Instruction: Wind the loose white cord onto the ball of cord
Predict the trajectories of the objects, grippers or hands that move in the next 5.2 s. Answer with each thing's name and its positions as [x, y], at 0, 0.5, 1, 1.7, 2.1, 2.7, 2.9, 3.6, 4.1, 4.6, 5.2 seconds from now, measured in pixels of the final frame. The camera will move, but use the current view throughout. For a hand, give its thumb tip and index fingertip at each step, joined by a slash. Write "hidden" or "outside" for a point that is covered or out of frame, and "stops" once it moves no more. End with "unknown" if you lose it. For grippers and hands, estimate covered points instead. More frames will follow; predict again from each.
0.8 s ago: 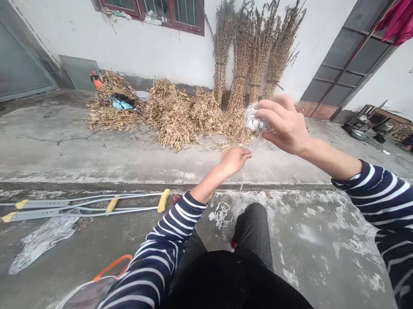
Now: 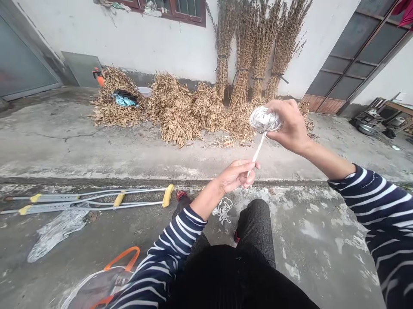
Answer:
ball of white cord: [265, 119] [267, 122] [264, 146] [250, 175] [256, 171] [264, 157] [266, 156] [272, 177] [300, 184] [283, 181] [266, 179]
loose white cord: [248, 176] [231, 177] [230, 178] [229, 165] [219, 184] [234, 178] [236, 180] [231, 193] [237, 205] [243, 217] [241, 193]
left hand: [256, 164]/[257, 169] [242, 160]/[240, 164] [226, 134]/[231, 139] [232, 131]/[236, 130] [234, 161]/[234, 160] [248, 164]/[246, 169] [243, 169]/[242, 175] [233, 190]/[234, 196] unknown
right hand: [264, 130]/[264, 116] [271, 130]/[269, 118] [261, 155]/[268, 144] [252, 187]/[245, 165] [261, 183]/[253, 160] [271, 164]/[262, 146] [274, 164]/[265, 146] [275, 191]/[275, 167] [299, 192]/[296, 167] unknown

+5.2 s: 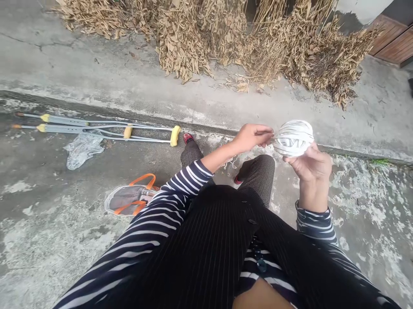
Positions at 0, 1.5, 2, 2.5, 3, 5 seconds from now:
ball of white cord: [293, 138] [290, 110] [257, 128] [293, 100] [254, 140] [250, 96]
loose white cord: [254, 148] [249, 152] [243, 152] [238, 142] [229, 126] hidden
left hand: [274, 136]/[276, 137] [255, 145]/[251, 149] [257, 137]/[254, 142] [248, 135]/[243, 139] [240, 93]/[236, 102] unknown
right hand: [301, 149]/[292, 130] [279, 126]/[297, 103] [250, 141]/[258, 122] [283, 116]/[292, 97] [256, 150]/[254, 132] [253, 104]/[249, 82]

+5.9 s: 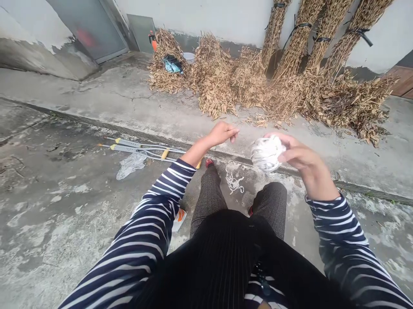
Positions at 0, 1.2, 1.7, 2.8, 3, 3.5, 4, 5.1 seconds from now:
ball of white cord: [268, 154] hidden [264, 121] [256, 113] [259, 107] [292, 68] [258, 121] hidden
loose white cord: [236, 163] [237, 160] [239, 159] [237, 159] [248, 164] [245, 158] [239, 161] [235, 129]
left hand: [242, 132]/[237, 141] [241, 155]/[240, 154] [257, 129]/[256, 133] [250, 132]/[249, 124] [260, 122]/[257, 124] [255, 146]/[253, 153] [243, 143]/[242, 150] [243, 85]/[242, 95]

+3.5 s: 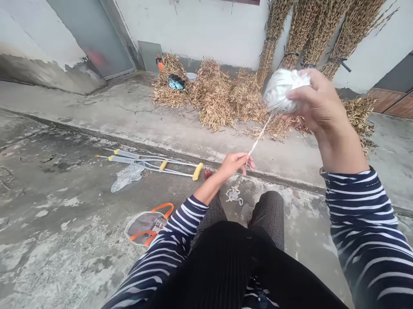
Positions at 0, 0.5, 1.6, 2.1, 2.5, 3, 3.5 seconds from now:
ball of white cord: [284, 91] [257, 133] hidden hidden hidden [296, 118] [282, 119]
loose white cord: [245, 167] [240, 169] [235, 140] [237, 152] [239, 162] [235, 156] [247, 159]
left hand: [254, 156]/[252, 162] [244, 152]/[243, 159] [243, 102]/[242, 110] unknown
right hand: [284, 96]/[286, 78] [250, 142]/[255, 127] unknown

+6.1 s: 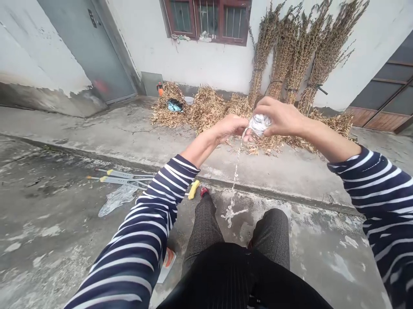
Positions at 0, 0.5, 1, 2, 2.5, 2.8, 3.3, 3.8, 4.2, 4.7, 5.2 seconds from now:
ball of white cord: [259, 124] [257, 145] [274, 135] [279, 109] [270, 112] [276, 121] [282, 101] [282, 87] [277, 86] [266, 111] [262, 131]
loose white cord: [237, 163] [233, 170] [235, 166] [249, 171] [234, 167] [244, 165] [244, 173] [248, 166] [243, 166] [250, 170] [241, 168]
left hand: [252, 127]/[247, 134] [251, 137]/[246, 140] [252, 133]/[247, 135] [249, 154]/[249, 157] [259, 114]/[263, 104] [263, 123]/[265, 123] [261, 131]/[263, 138] [257, 142]/[259, 147] [268, 124]/[268, 132] [263, 139]/[260, 149] [257, 132]/[256, 143]
right hand: [259, 137]/[254, 119] [254, 153]/[249, 141] [274, 142]/[262, 133] [291, 98]/[282, 87] [268, 111]/[261, 109] [277, 115]/[266, 113] [284, 95]/[274, 94] [281, 81]/[280, 78] [271, 83]/[273, 73] [261, 122]/[266, 101] [259, 147]/[258, 125]

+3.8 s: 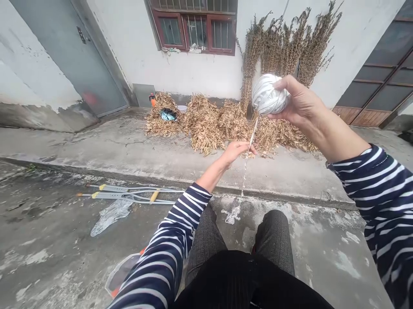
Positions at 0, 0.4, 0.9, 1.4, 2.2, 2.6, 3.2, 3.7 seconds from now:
ball of white cord: [270, 94] [265, 94] [258, 116] [256, 135] [282, 81] [279, 64] [272, 28] [266, 133]
loose white cord: [245, 170] [240, 170] [247, 173] [238, 173] [243, 179] [243, 178] [244, 172] [236, 178]
left hand: [252, 146]/[254, 150] [261, 128]/[261, 136] [257, 143]/[255, 153] [251, 137]/[251, 147] [250, 173]/[248, 176] [249, 168]/[247, 172] [251, 176]/[252, 171] [242, 130]/[243, 136]
right hand: [268, 90]/[268, 86] [260, 92]/[261, 82] [254, 127]/[257, 107] [254, 151]/[251, 129] [283, 91]/[280, 65] unknown

